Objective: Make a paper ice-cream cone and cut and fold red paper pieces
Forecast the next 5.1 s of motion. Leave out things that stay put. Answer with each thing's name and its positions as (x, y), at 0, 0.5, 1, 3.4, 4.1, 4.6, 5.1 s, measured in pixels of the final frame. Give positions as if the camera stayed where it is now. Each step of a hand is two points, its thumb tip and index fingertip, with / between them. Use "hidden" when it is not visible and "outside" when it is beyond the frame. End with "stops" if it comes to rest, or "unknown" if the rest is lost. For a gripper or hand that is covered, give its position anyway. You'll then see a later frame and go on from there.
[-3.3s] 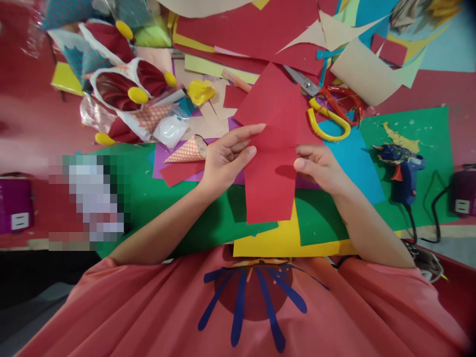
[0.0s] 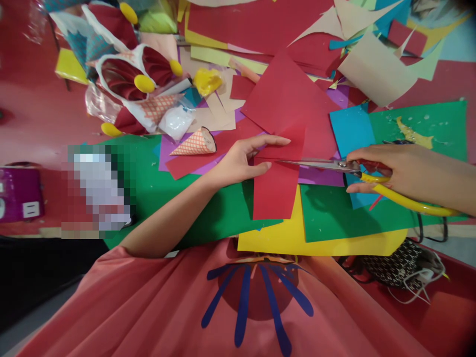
scissors with red and yellow handles: hidden hidden (358, 171) (357, 143) (334, 116) (339, 117) (339, 117)
creased red paper piece: (278, 169) (279, 169) (279, 169) (264, 113) (259, 109) (274, 111) (278, 138)
flat red paper square: hidden hidden hidden (267, 175) (258, 165) (268, 171) (312, 116)
left hand: (272, 165)/(289, 144) (271, 165)/(289, 144) (275, 168)/(290, 143) (260, 144)/(269, 111) (255, 138)/(262, 115) (266, 146)/(270, 117) (277, 155)/(283, 133)

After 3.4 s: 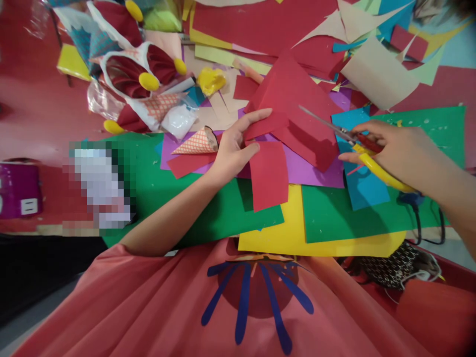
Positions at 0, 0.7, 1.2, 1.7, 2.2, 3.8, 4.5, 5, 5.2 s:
scissors with red and yellow handles: (358, 146) (336, 118) (345, 119) stops
creased red paper piece: (268, 114) (263, 110) (278, 112) (281, 138) (278, 148) (282, 133) (274, 125) (280, 124) (277, 123)
flat red paper square: (269, 176) (262, 165) (271, 171) (316, 118) stops
left hand: (263, 144)/(273, 112) (258, 139)/(267, 115) (269, 147)/(274, 118) (280, 156)/(286, 134) (269, 143)/(275, 127) (270, 145)/(274, 121) unknown
right hand: (340, 156)/(347, 136) (341, 144)/(345, 106) (286, 145)/(291, 136) (288, 134)/(299, 148) (281, 149)/(293, 158) (304, 128)/(301, 138) (299, 134)/(300, 142) (307, 127)/(309, 136) (301, 138)/(299, 130)

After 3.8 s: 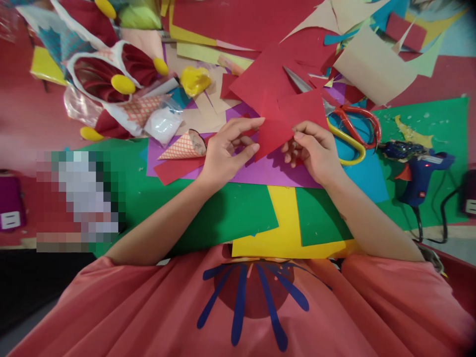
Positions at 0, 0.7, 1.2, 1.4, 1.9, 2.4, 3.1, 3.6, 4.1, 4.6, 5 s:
creased red paper piece: (271, 134) (261, 126) (268, 124) (265, 124) (267, 130) (264, 146) (266, 152) (267, 158) (266, 146) (260, 142) (259, 142)
right hand: (293, 128)/(292, 138) (288, 135)/(290, 142) (296, 127)/(300, 136) (292, 138)/(289, 130) (274, 161)/(274, 162) (270, 172)/(263, 173) (278, 155)/(279, 160) (273, 154)/(282, 149) (275, 151)/(283, 154) (280, 147)/(282, 154) (279, 147)/(280, 153)

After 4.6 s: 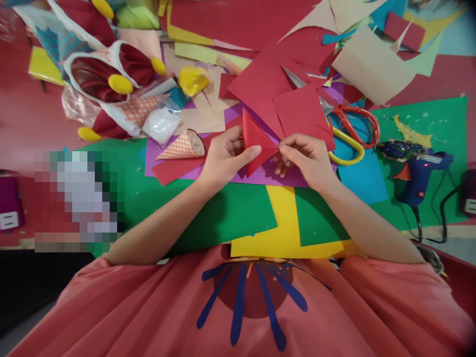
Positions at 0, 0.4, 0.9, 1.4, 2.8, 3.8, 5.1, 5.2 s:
creased red paper piece: (258, 142) (257, 142) (258, 145) (258, 146) (265, 144) (265, 146) (260, 155) (260, 155)
left hand: (264, 148)/(259, 137) (263, 148)/(255, 137) (266, 150)/(256, 141) (267, 151)/(257, 143) (266, 145)/(252, 150) (259, 137)/(248, 147) (254, 130)/(242, 144) (252, 130)/(244, 141)
right hand: (278, 147)/(280, 154) (277, 147)/(279, 153) (274, 150)/(277, 155) (272, 151)/(277, 156) (275, 145)/(283, 152) (277, 146)/(283, 152) (272, 153)/(283, 158) (272, 154)/(283, 158)

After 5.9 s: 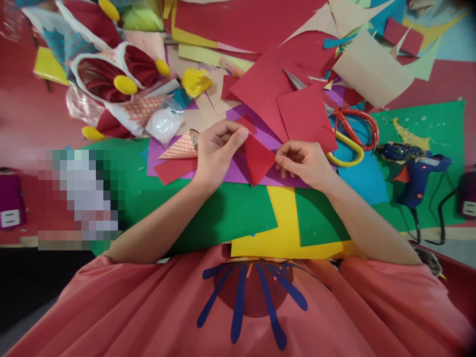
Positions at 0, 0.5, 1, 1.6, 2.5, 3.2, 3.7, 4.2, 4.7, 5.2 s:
creased red paper piece: (258, 159) (270, 140) (272, 137) (274, 136) (278, 135) (280, 133) (281, 131) (284, 129) (272, 182) (279, 178)
left hand: (248, 126)/(245, 136) (269, 145)/(251, 156) (267, 141)/(251, 159) (271, 146)/(253, 163) (270, 148)/(252, 166) (273, 154)/(253, 166) (267, 148)/(251, 167) (267, 152)/(262, 138) (269, 162)/(265, 166) (272, 161)/(267, 149)
right hand: (271, 159)/(278, 163) (281, 143)/(289, 148) (283, 141)/(293, 148) (287, 135)/(297, 146) (281, 143)/(295, 157) (285, 136)/(298, 151) (286, 137)/(298, 152) (289, 135)/(298, 151) (270, 167)/(266, 163) (270, 167)/(273, 157)

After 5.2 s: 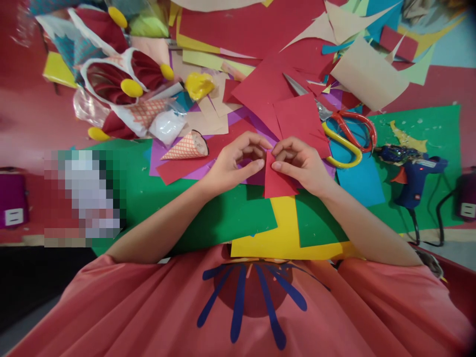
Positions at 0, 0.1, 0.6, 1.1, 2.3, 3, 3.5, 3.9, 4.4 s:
creased red paper piece: (279, 178) (279, 180) (274, 188) (278, 190) (275, 178) (270, 171) (269, 167) (272, 167) (271, 160)
left hand: (272, 162)/(268, 150) (272, 161)/(266, 154) (270, 167)/(268, 170) (267, 169)/(264, 171) (268, 150)/(255, 165) (269, 146)/(253, 164) (266, 141)/(249, 159) (266, 147)/(251, 162) (264, 148)/(256, 157)
right hand: (270, 167)/(273, 158) (269, 169)/(272, 160) (264, 180)/(272, 170) (261, 186)/(273, 178) (263, 171)/(267, 168) (266, 171)/(270, 158) (270, 163)/(274, 157) (273, 155)/(273, 156) (282, 142)/(283, 145)

